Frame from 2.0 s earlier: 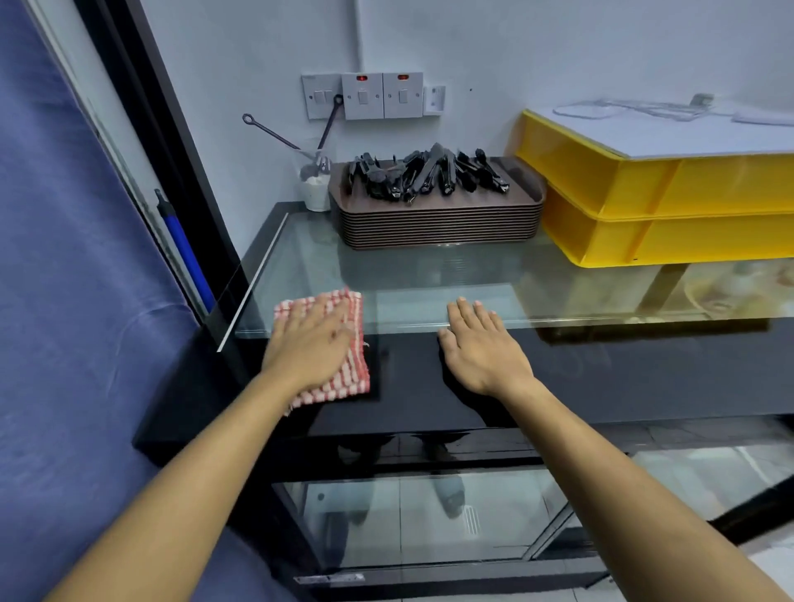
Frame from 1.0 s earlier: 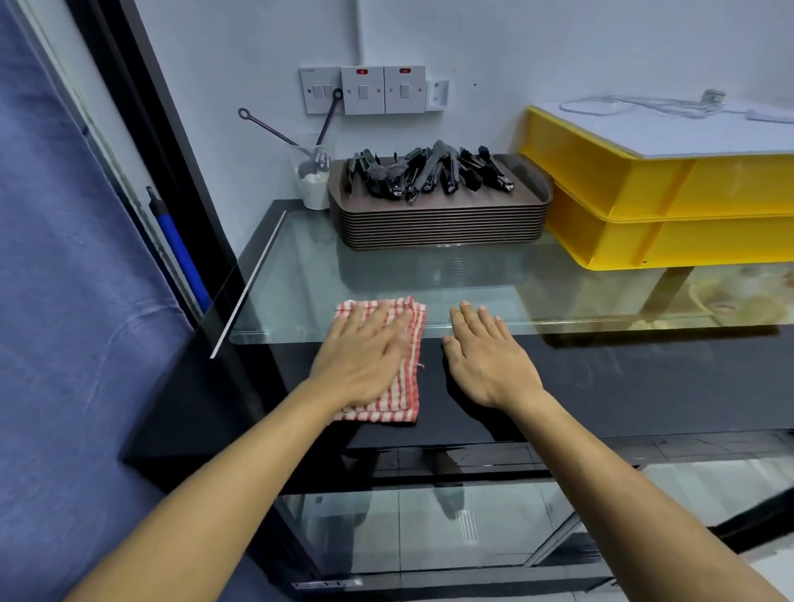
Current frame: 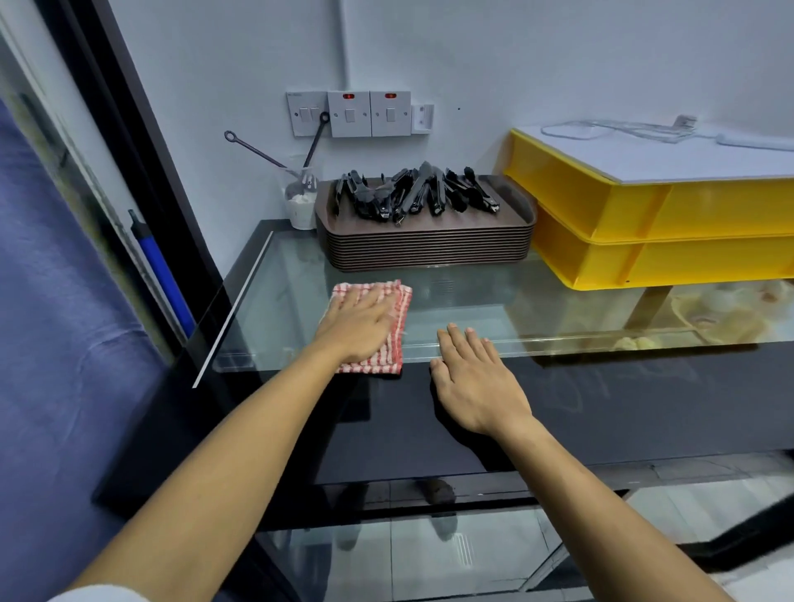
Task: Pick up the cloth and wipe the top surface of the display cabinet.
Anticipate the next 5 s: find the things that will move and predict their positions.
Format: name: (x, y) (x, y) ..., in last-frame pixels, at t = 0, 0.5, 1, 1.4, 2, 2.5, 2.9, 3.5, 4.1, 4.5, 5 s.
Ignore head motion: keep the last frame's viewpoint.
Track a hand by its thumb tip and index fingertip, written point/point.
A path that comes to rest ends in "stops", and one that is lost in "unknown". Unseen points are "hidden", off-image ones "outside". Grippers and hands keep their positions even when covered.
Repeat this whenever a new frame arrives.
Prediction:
red and white checkered cloth: (367, 328) (364, 313) (368, 313) (332, 320) (342, 368) (376, 383) (322, 341) (302, 354) (332, 378) (271, 389) (292, 413)
left hand: (387, 308)/(390, 286) (387, 293)/(382, 273) (395, 295)/(392, 275) (361, 301)/(355, 279) (370, 343)/(370, 314) (409, 356)/(408, 323) (349, 319)/(345, 294) (332, 331)/(329, 303) (364, 354)/(364, 321) (301, 361)/(302, 329) (326, 384)/(324, 345)

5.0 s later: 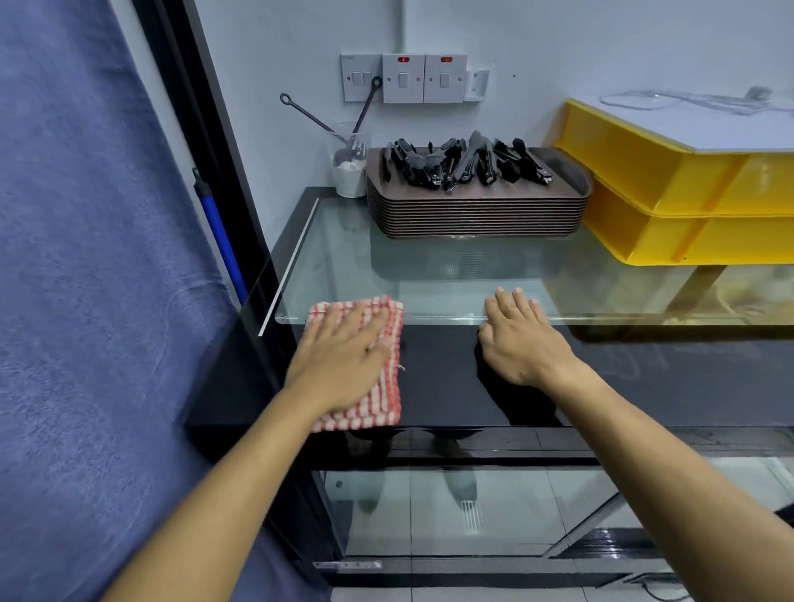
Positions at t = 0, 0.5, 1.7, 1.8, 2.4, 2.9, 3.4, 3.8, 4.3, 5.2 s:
red and white checkered cloth: (352, 364) (353, 383) (310, 384) (266, 384) (279, 391) (348, 392) (346, 357) (302, 307) (325, 288) (308, 261)
left hand: (386, 338)/(382, 303) (390, 350)/(387, 312) (343, 352)/(346, 315) (296, 350)/(302, 314) (313, 361)/(319, 324) (383, 363)/(381, 322) (377, 331)/(378, 298) (328, 284)/(325, 260) (348, 267)/(345, 245) (330, 242)/(326, 225)
right hand: (487, 321)/(492, 293) (416, 333)/(424, 302) (417, 332)/(424, 302) (417, 332)/(424, 302) (418, 333)/(423, 304) (418, 334)/(423, 303) (417, 333)/(423, 301) (416, 335)/(422, 306) (385, 285)/(395, 263) (384, 285)/(394, 262)

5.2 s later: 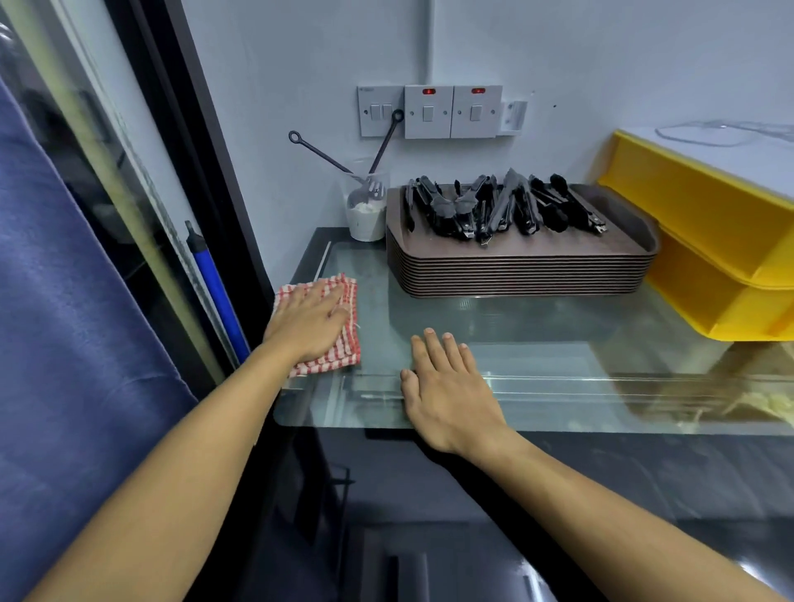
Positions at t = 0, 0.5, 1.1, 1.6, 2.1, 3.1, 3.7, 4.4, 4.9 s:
red and white checkered cloth: (316, 325) (331, 310) (328, 273) (339, 280) (362, 278) (331, 256) (343, 282) (370, 338) (347, 289)
left hand: (343, 304)/(338, 281) (356, 290)/(352, 268) (348, 257)/(344, 241) (361, 263)/(356, 247) (387, 262)/(380, 245) (349, 239)/(342, 227) (367, 264)/(365, 248) (402, 316)/(402, 291) (371, 273)/(368, 255)
right hand: (409, 369)/(419, 334) (378, 346)/(383, 314) (377, 344)/(382, 309) (377, 343)/(382, 309) (376, 343)/(382, 309) (376, 343)/(380, 307) (412, 337)/(428, 305) (433, 334)/(449, 306) (433, 334)/(450, 306)

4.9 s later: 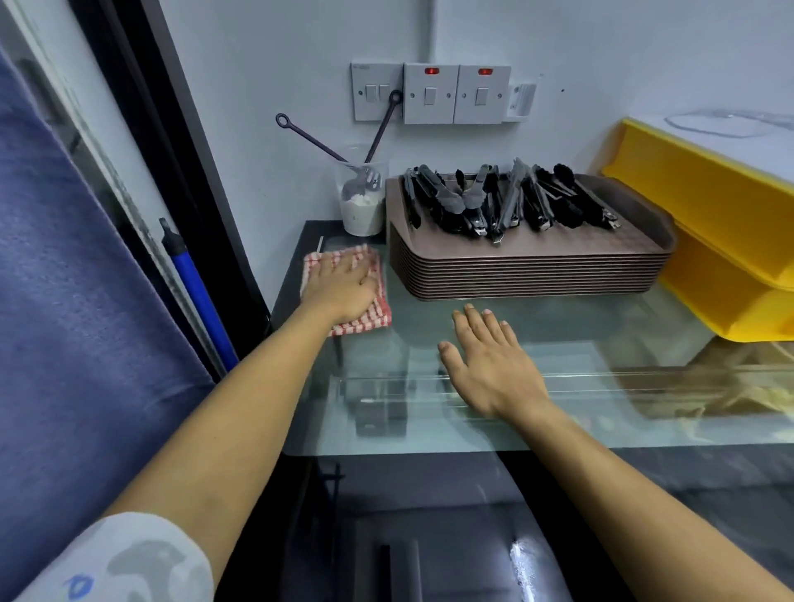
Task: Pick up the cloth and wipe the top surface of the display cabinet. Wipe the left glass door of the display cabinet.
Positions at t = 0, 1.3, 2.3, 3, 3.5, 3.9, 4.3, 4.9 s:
red and white checkered cloth: (346, 290) (433, 566) (251, 593) outside outside outside outside outside
left hand: (373, 273)/(367, 253) (489, 522)/(488, 449) (305, 560)/(309, 477) outside outside outside outside outside
right hand: (447, 342)/(460, 309) (515, 397)/(517, 360) (462, 597)/(473, 500) outside/(468, 585) outside outside outside outside

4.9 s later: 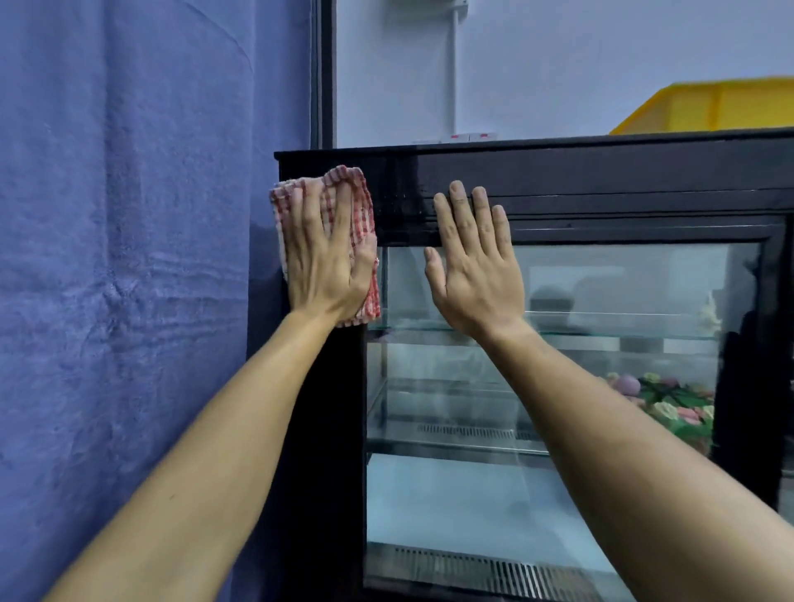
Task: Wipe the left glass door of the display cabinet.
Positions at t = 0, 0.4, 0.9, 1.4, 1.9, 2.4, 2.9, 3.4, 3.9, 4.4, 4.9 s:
red and white checkered cloth: (328, 248) (319, 232) (321, 542) (312, 367) (316, 486) outside (323, 217) (343, 222) (341, 210) (384, 272) (390, 344)
left hand: (362, 236)/(336, 186) (343, 213)/(329, 168) (346, 523)/(328, 474) (337, 361)/(321, 312) (348, 466)/(333, 417) (352, 584)/(333, 532) (355, 201)/(325, 155) (370, 205)/(367, 157) (369, 190)/(347, 142) (416, 262)/(411, 210) (418, 326)/(408, 276)
right hand: (436, 244)/(452, 192) (436, 247)/(452, 194) (435, 246)/(452, 195) (434, 247)/(451, 194) (436, 249)/(451, 194) (434, 248)/(453, 193) (433, 247)/(451, 194) (445, 247)/(462, 195) (469, 252)/(496, 200) stops

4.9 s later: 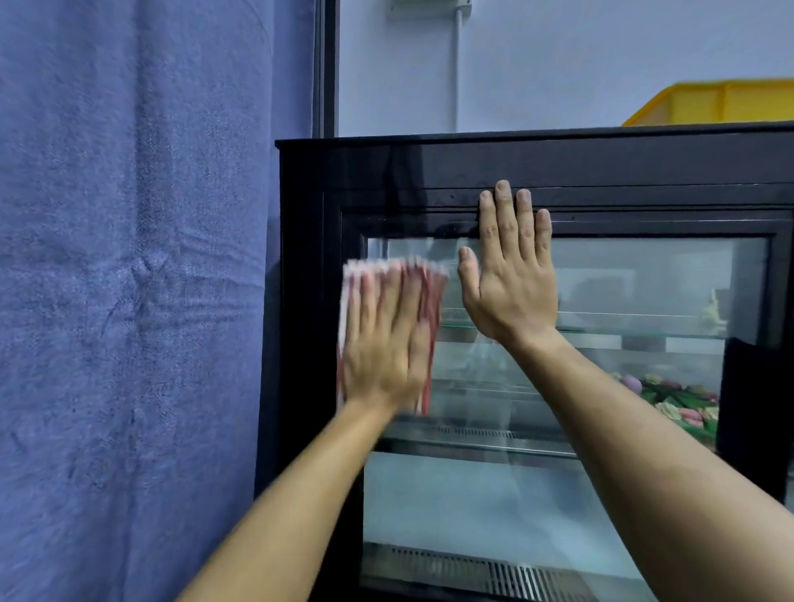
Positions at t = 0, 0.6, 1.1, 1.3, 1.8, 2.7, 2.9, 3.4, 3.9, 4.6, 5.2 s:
red and white checkered cloth: (390, 336) (371, 368) (366, 393) (369, 258) (363, 324) (364, 318) (366, 312) outside (377, 269) (383, 290) (401, 385)
left hand: (419, 318)/(409, 268) (396, 349)/(381, 301) (394, 380)/(384, 330) (388, 241)/(374, 192) (392, 306)/(371, 255) (390, 302)/(378, 251) (389, 301)/(373, 251) (394, 577)/(378, 526) (399, 258)/(382, 207) (405, 278)/(384, 229) (430, 377)/(421, 326)
right hand: (471, 246)/(499, 192) (471, 247)/(498, 194) (471, 248)/(498, 193) (471, 248)/(498, 193) (471, 247)/(498, 192) (470, 249)/(496, 195) (470, 248)/(496, 194) (469, 248)/(493, 194) (495, 255)/(501, 202) (498, 258)/(513, 203) (502, 260)/(530, 203)

